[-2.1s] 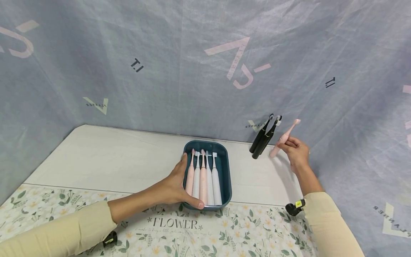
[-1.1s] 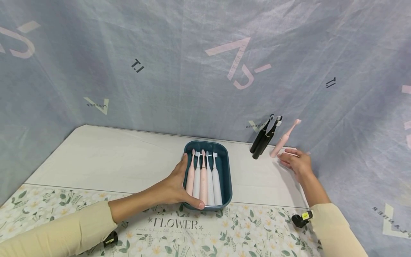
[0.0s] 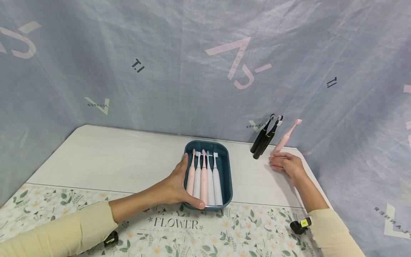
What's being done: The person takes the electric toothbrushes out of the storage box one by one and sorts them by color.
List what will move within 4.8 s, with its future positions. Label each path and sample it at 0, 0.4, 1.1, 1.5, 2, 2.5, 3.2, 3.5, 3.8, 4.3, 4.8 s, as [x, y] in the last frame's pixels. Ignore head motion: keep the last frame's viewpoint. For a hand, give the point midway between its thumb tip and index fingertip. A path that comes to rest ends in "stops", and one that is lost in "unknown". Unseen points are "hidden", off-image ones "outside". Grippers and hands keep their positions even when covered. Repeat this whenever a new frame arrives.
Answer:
right hand: [272, 156] [267, 156] [260, 156] [252, 155] [241, 155] [228, 157] [215, 162] [210, 166] [207, 170] stops

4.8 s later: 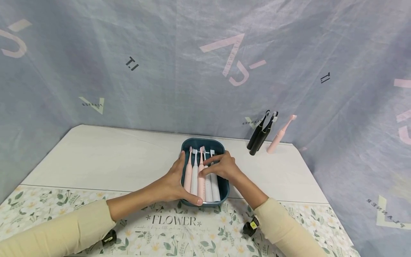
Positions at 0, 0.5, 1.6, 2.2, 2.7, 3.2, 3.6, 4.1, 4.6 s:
pink electric toothbrush: [201, 175] [201, 175] [204, 171] [205, 165] [211, 153] [215, 150] [219, 148] [227, 146] [234, 145]
right hand: [203, 170] [201, 169] [206, 165] [207, 157] [214, 148] [220, 145] [225, 143] [233, 142] [240, 141]

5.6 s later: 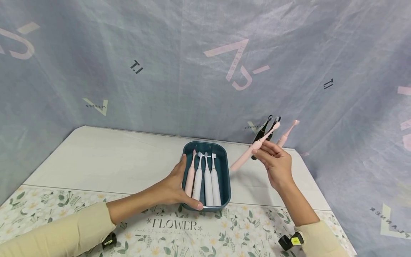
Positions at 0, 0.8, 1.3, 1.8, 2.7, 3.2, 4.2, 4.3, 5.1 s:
pink electric toothbrush: [252, 149] [262, 147] [274, 145] [279, 146] [290, 148] [292, 145] stops
right hand: [258, 146] [267, 144] [278, 144] [283, 144] [293, 146] [295, 143] stops

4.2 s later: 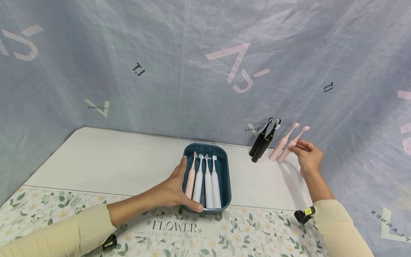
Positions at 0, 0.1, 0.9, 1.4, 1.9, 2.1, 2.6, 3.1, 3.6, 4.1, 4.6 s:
right hand: [293, 143] [293, 143] [293, 144] [293, 151] [288, 163] [284, 166] [272, 170] [262, 168] [255, 166] [246, 164] [239, 161]

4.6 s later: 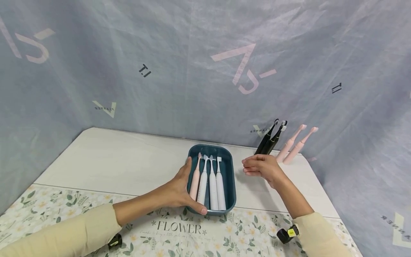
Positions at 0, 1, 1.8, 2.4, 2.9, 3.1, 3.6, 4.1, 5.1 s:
right hand: [244, 163] [231, 160] [220, 160] [211, 161] [204, 164] [202, 165] [197, 172] [194, 176] [195, 172]

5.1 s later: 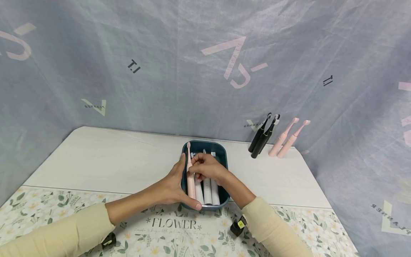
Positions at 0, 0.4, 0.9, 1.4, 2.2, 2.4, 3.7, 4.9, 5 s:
pink electric toothbrush: [190, 173] [190, 172] [192, 172] [197, 169] [212, 161] [215, 160] [240, 154] [266, 150] [267, 150]
right hand: [189, 169] [190, 168] [193, 168] [199, 163] [216, 156] [219, 155] [246, 149] [269, 148] [270, 148]

